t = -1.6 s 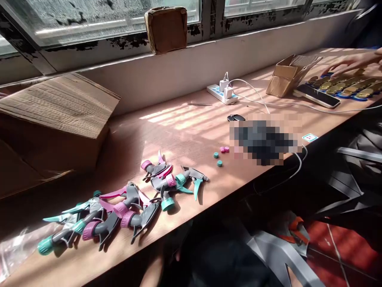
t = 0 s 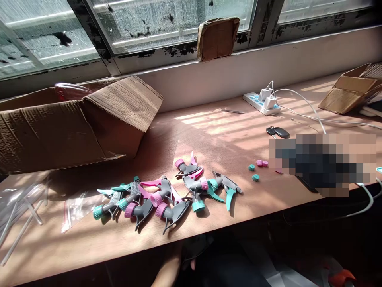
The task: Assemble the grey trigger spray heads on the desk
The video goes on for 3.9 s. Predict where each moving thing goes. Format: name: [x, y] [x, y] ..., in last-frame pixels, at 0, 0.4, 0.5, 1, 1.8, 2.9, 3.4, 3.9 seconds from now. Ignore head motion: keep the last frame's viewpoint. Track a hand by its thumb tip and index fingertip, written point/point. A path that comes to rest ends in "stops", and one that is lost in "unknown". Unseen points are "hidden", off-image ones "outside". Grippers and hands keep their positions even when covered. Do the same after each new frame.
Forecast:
grey spray head with teal trigger: [196, 246] [197, 245] [201, 244] [211, 258] [214, 261] [208, 257] [210, 259] [212, 267]
small pink nozzle cap: hidden hidden hidden [319, 207] [245, 158] stops
small teal nozzle cap: hidden hidden hidden [225, 254] [226, 255] [221, 257] [222, 258] [277, 192]
left hand: [184, 228]/[188, 270] [186, 229]/[193, 270] [187, 229]/[195, 271] [200, 239]/[207, 274] [202, 245]/[212, 276] [203, 249]/[206, 253] [204, 251]/[207, 254] [195, 266]/[201, 270]

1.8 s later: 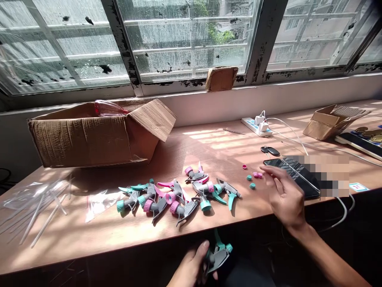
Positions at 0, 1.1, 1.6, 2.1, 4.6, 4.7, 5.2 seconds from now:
grey spray head with teal trigger: [218, 257] [213, 256] [214, 258] [220, 251] [198, 177] stops
grey spray head with pink trigger: [157, 207] [157, 207] [157, 207] [157, 207] [215, 277] [228, 269] [216, 243]
small teal nozzle cap: [229, 248] [224, 252] [225, 252] [270, 194] [259, 182] stops
left hand: [209, 238]/[216, 271] [209, 242]/[210, 251] [211, 244]/[211, 252] [208, 239]/[210, 251] [220, 259]/[224, 256] outside/[227, 260] [217, 252]/[211, 239]
right hand: [268, 181]/[261, 172] [222, 241]/[225, 256] [221, 240]/[225, 259] [271, 201]/[266, 193] [216, 271]/[221, 270] [224, 246]/[223, 247] [226, 234]/[228, 251]

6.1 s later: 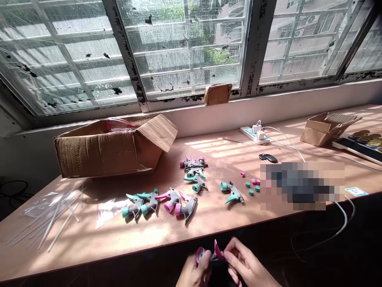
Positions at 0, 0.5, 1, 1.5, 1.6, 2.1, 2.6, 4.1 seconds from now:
grey spray head with pink trigger: [212, 257] [223, 256] [222, 255] [218, 252] [220, 254] [222, 257] [219, 252] [210, 237]
left hand: [211, 251]/[211, 273] [217, 280]/[219, 243] [218, 281]/[219, 242] [210, 269]/[215, 237] [208, 272]/[217, 239] [210, 274]/[219, 243] [208, 271]/[217, 240] [209, 254]/[203, 217]
right hand: [224, 250]/[226, 259] [228, 236]/[235, 251] [231, 241]/[231, 249] [229, 244]/[228, 251] [228, 239]/[235, 261] [231, 242]/[229, 245] [230, 245]/[227, 242] [261, 233]/[254, 225]

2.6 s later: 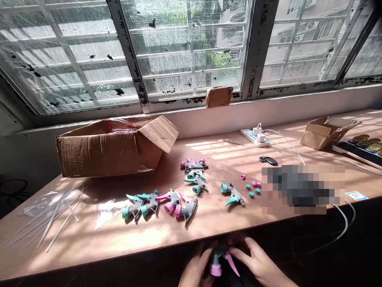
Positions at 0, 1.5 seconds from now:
grey spray head with pink trigger: [219, 255] [210, 239]
left hand: [208, 274]/[217, 243] [210, 257]/[204, 218]
right hand: [231, 248]/[227, 244] [262, 236]/[255, 227]

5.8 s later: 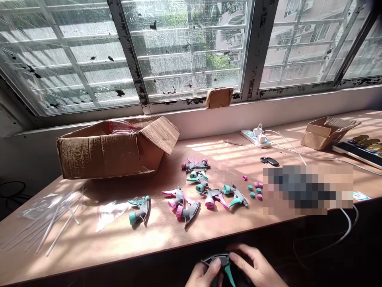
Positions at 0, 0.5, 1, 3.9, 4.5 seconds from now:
grey spray head with teal trigger: [221, 264] [218, 262] hidden [160, 208] [160, 208]
grey spray head with teal trigger: [141, 212] [141, 212] [141, 212] [224, 264] [219, 273]
left hand: [219, 260]/[221, 286] [209, 246]/[209, 285] unknown
right hand: [231, 253]/[228, 253] [238, 275]/[234, 277] [272, 210]/[266, 200] [238, 252]/[242, 274] [230, 286]/outside

